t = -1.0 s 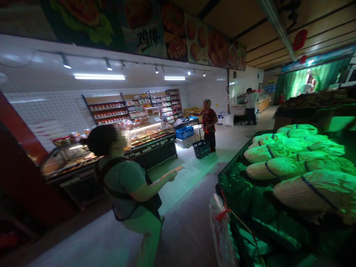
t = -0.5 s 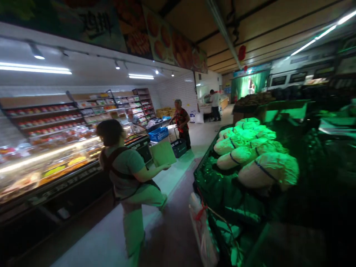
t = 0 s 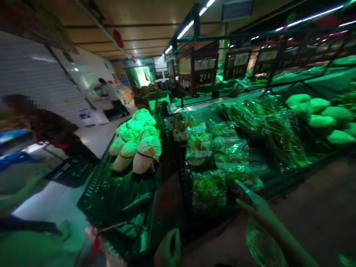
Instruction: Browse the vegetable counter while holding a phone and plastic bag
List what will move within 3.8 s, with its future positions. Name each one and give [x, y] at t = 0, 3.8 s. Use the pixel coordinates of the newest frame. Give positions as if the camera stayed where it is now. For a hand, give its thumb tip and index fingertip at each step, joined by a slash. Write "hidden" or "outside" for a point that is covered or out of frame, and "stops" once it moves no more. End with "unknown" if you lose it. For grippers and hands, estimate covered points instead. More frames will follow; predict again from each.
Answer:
left hand: [182, 229]/[181, 226] [177, 206]/[177, 210]

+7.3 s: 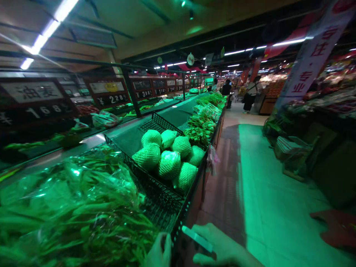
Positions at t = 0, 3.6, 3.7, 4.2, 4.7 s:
clear plastic spray bottle: [199, 240] [218, 151] [222, 148] [226, 144] [219, 142]
left hand: [163, 234]/[166, 237] [189, 159]/[187, 162] [199, 148]/[198, 151] [203, 145]/[200, 143] [202, 147]/[199, 145]
right hand: [195, 266]/[195, 248] [204, 151]/[201, 151] [209, 148]/[206, 147] [213, 138]/[211, 138] [206, 140]/[205, 139]

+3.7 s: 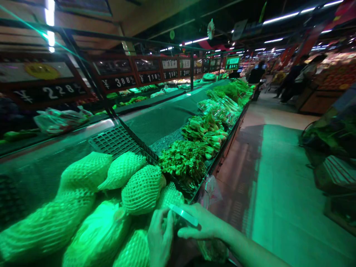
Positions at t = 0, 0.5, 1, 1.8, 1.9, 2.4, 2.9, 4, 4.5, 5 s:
clear plastic spray bottle: [211, 248] [234, 196] [219, 194] [237, 176] [242, 174] [248, 169] [247, 144] [238, 133] [230, 127] [249, 127]
left hand: [168, 212]/[169, 211] [188, 187]/[183, 182] [187, 190]/[182, 184] [188, 187]/[182, 182] [188, 187]/[182, 182] unknown
right hand: [180, 237]/[179, 225] [211, 174]/[209, 171] [192, 185]/[192, 179] [215, 163]/[215, 161] [220, 160]/[220, 158] [225, 160]/[225, 157] [230, 135]/[227, 134] [221, 127]/[219, 126] [215, 119]/[215, 120] [235, 124]/[233, 124]

